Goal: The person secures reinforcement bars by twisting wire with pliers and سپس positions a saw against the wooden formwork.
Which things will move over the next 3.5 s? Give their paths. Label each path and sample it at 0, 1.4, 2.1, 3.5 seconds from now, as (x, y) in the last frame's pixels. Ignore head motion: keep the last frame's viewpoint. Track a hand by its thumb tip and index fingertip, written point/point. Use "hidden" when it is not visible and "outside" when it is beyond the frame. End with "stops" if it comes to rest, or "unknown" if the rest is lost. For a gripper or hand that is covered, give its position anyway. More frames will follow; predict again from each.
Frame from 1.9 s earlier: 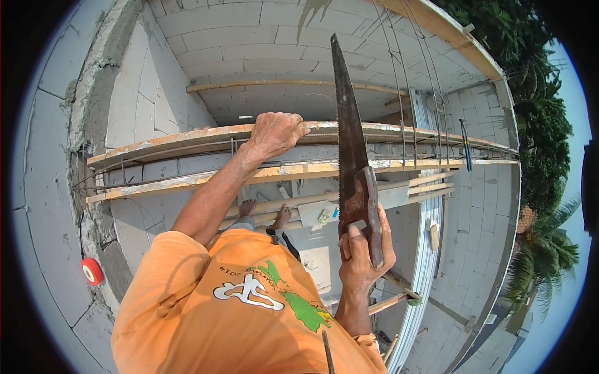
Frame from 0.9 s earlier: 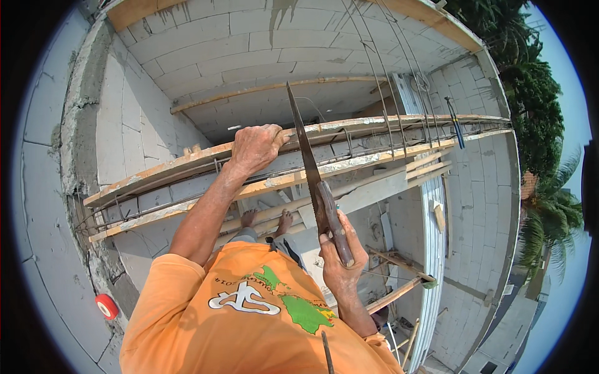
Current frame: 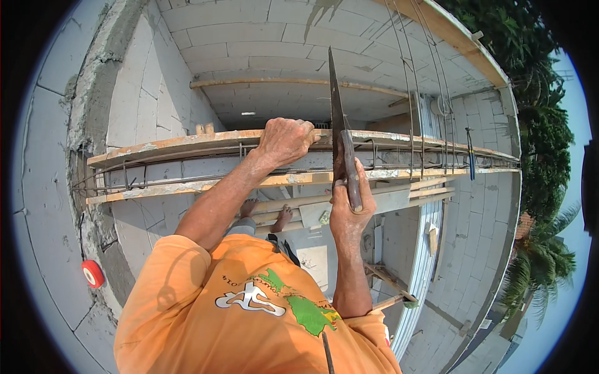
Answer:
hand saw with brown wooden handle: (339, 133) (347, 181) (487, 134) (454, 119)
left hand: (317, 136)/(306, 131) (315, 135)/(305, 131) (310, 146)/(304, 137) (307, 155)/(306, 144)
right hand: (344, 182)/(356, 160) (362, 248)/(374, 221) (480, 160)/(491, 157) (446, 145)/(458, 142)

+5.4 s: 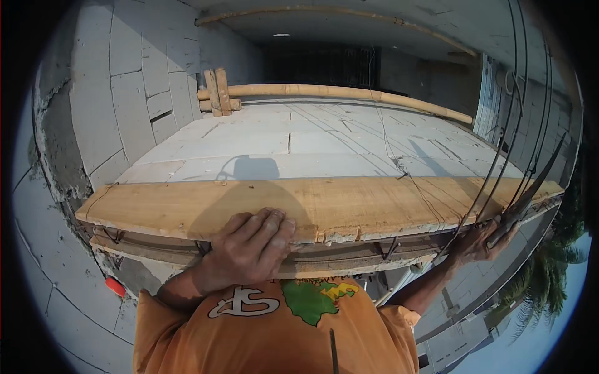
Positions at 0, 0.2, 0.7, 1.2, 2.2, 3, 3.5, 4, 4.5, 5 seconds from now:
hand saw with brown wooden handle: (524, 199) (523, 206) (450, 279) (329, 245) (329, 258) (340, 264) (337, 253) (323, 302) (389, 340) (387, 311)
left hand: (286, 243)/(285, 226) (287, 227)/(289, 212) (299, 215)/(292, 198) (306, 207)/(297, 191) (312, 199)/(302, 184) (312, 202)/(298, 187) (311, 203)/(301, 185) (312, 201)/(301, 184) (320, 216)/(319, 191) (332, 197)/(327, 183)
right hand: (497, 219)/(512, 218) (499, 222)/(514, 223) (392, 343)/(428, 327) (321, 292)/(348, 283) (320, 303)/(342, 294) (333, 303)/(365, 291) (329, 296)/(359, 279) (318, 346)/(340, 323) (334, 370)/(369, 358) (341, 343)/(369, 331)

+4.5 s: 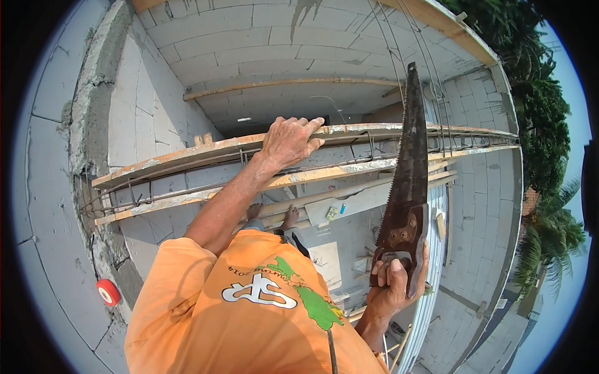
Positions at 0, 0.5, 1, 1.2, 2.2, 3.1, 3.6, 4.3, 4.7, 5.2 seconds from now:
hand saw with brown wooden handle: (410, 178) (398, 185) (414, 192) (416, 197) (422, 201) (421, 204) (370, 172) (294, 177) (266, 165) (191, 154)
left hand: (321, 135)/(316, 124) (324, 131)/(319, 127) (321, 128)/(316, 124) (323, 128)/(317, 123) (318, 126)/(311, 123) (299, 104)/(298, 109) (278, 128)/(274, 117) (251, 136)/(242, 131) (247, 152)/(245, 143) (182, 147)/(184, 140)
right hand: (396, 263)/(418, 237) (385, 253)/(402, 234) (398, 248)/(414, 233) (397, 252)/(413, 237) (399, 255)/(414, 242) (402, 255)/(417, 241) (367, 242)/(383, 221) (302, 243)/(319, 221) (268, 245)/(279, 226) (226, 259)/(226, 219)

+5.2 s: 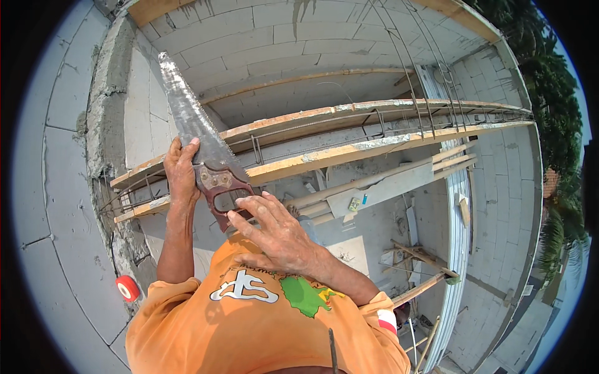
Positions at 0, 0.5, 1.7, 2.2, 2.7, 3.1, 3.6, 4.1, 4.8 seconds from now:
hand saw with brown wooden handle: (206, 145) (189, 160) (204, 147) (219, 139) (265, 122) (258, 125) (255, 125) (265, 125) (279, 129)
left hand: (196, 138)/(198, 132) (182, 159)/(184, 150) (199, 152)/(202, 146) (213, 129)/(216, 126) (239, 118)/(236, 108) (257, 136)/(245, 127) stops
right hand: (243, 243)/(241, 201) (248, 132)/(277, 91) (250, 130)/(287, 94) (254, 174)/(282, 124) (273, 182)/(289, 158) (267, 174)/(283, 153) (261, 174)/(276, 152) (281, 179)/(289, 155) (295, 195)/(308, 169)

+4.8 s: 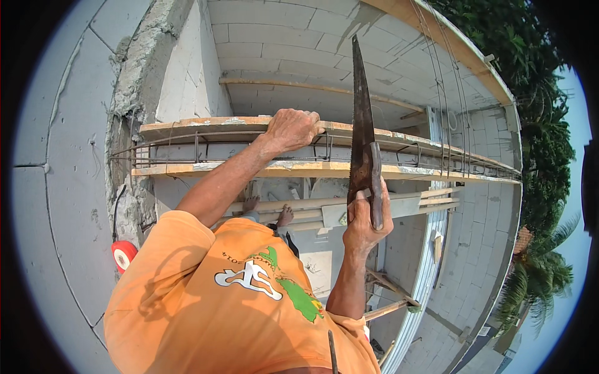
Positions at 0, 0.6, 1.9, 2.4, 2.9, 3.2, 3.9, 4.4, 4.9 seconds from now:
hand saw with brown wooden handle: (363, 136) (342, 112) (336, 119) (328, 151) (355, 148) (340, 117) (336, 187) (351, 138) (335, 124)
right hand: (361, 194)/(377, 175) (346, 154)/(357, 137) (339, 166)/(352, 148) (325, 204)/(341, 182) (353, 214)/(373, 193) (340, 167)/(355, 148) (335, 251)/(350, 232) (356, 193)/(374, 174) (339, 170)/(352, 151)

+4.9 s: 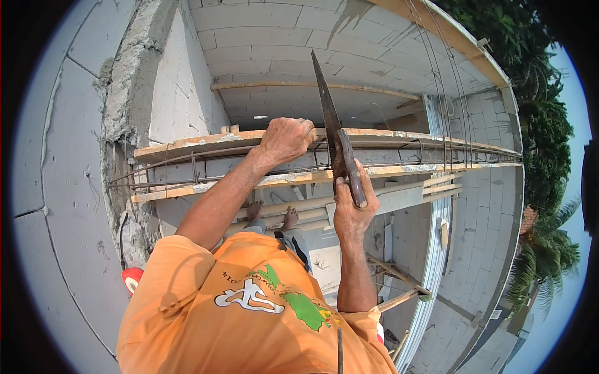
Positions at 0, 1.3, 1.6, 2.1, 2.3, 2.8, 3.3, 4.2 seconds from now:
hand saw with brown wooden handle: (333, 131) (352, 143) (335, 132) (332, 128) (332, 134) (328, 170) (356, 204) (350, 133)
right hand: (342, 179)/(353, 157) (365, 212)/(377, 190) (345, 186)/(359, 165) (340, 181)/(352, 159) (340, 186)/(353, 166) (332, 233)/(347, 210) (372, 288)/(391, 270) (357, 184)/(370, 168)

